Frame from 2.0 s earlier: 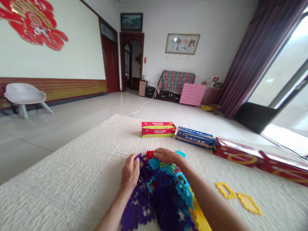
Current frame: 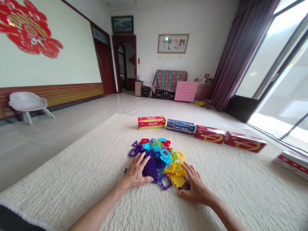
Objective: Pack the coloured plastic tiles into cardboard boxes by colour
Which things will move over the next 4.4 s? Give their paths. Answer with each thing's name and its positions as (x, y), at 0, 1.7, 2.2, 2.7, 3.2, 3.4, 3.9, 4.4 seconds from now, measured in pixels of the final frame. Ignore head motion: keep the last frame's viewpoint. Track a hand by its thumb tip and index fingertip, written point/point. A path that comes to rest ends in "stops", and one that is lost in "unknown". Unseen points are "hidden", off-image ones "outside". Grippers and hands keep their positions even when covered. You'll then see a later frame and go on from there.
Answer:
pile of coloured plastic tiles: (158, 160) (150, 149) (133, 148) (124, 151) (121, 150) (122, 151) (123, 152) (124, 152)
left hand: (151, 179)/(149, 157) (144, 151)/(140, 140) (127, 148)/(125, 138) (113, 140)/(112, 137) (113, 140)/(113, 137) (113, 140)/(113, 136) (153, 181)/(155, 159) (146, 184)/(149, 167)

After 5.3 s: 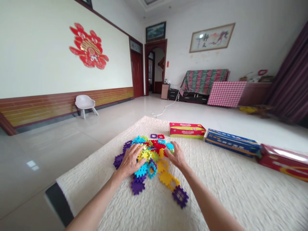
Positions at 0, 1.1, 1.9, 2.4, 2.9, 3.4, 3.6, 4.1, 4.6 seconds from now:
pile of coloured plastic tiles: (147, 157) (143, 155) (139, 154) (139, 153) (144, 153) (143, 152) (144, 151) (144, 152) (141, 151)
left hand: (144, 159)/(144, 147) (153, 174)/(159, 163) (159, 185)/(161, 167) (156, 172)/(159, 158) (131, 153)/(128, 145) (128, 150)/(126, 146) (128, 151)/(126, 147) (129, 149)/(130, 145) (145, 160)/(146, 155)
right hand: (166, 149)/(169, 142) (163, 188)/(163, 169) (167, 184)/(162, 170) (165, 172)/(164, 163) (171, 177)/(167, 168) (159, 173)/(155, 164) (158, 174)/(153, 165) (157, 174)/(156, 161) (157, 176)/(151, 167)

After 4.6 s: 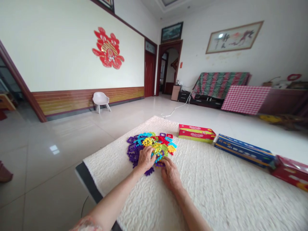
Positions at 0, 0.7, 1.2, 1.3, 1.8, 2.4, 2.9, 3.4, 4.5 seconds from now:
pile of coloured plastic tiles: (151, 146) (153, 151) (152, 155) (151, 155) (159, 163) (184, 182) (194, 180) (191, 185) (209, 186)
left hand: (154, 155)/(155, 151) (144, 141)/(146, 141) (139, 139)/(139, 135) (140, 139)/(139, 135) (150, 146)/(152, 141) (192, 166)/(194, 158) (171, 136)/(172, 134) unknown
right hand: (165, 169)/(160, 162) (177, 165)/(174, 157) (147, 136)/(148, 133) (142, 135)/(143, 132) (154, 144)/(154, 141) (201, 164)/(198, 159) (189, 153)/(184, 145) (198, 157)/(192, 154) (161, 187)/(160, 175)

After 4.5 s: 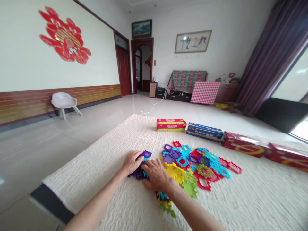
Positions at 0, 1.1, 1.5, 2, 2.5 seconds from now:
pile of coloured plastic tiles: (183, 167) (225, 174) (237, 184) (240, 187) (209, 168)
left hand: (142, 156)/(144, 153) (194, 157)/(191, 153) (170, 183)/(167, 177) (208, 166)/(203, 162) (183, 138)/(179, 137)
right hand: (144, 180)/(142, 170) (231, 181)/(219, 172) outside/(191, 211) (244, 189)/(235, 185) (208, 147)/(207, 143)

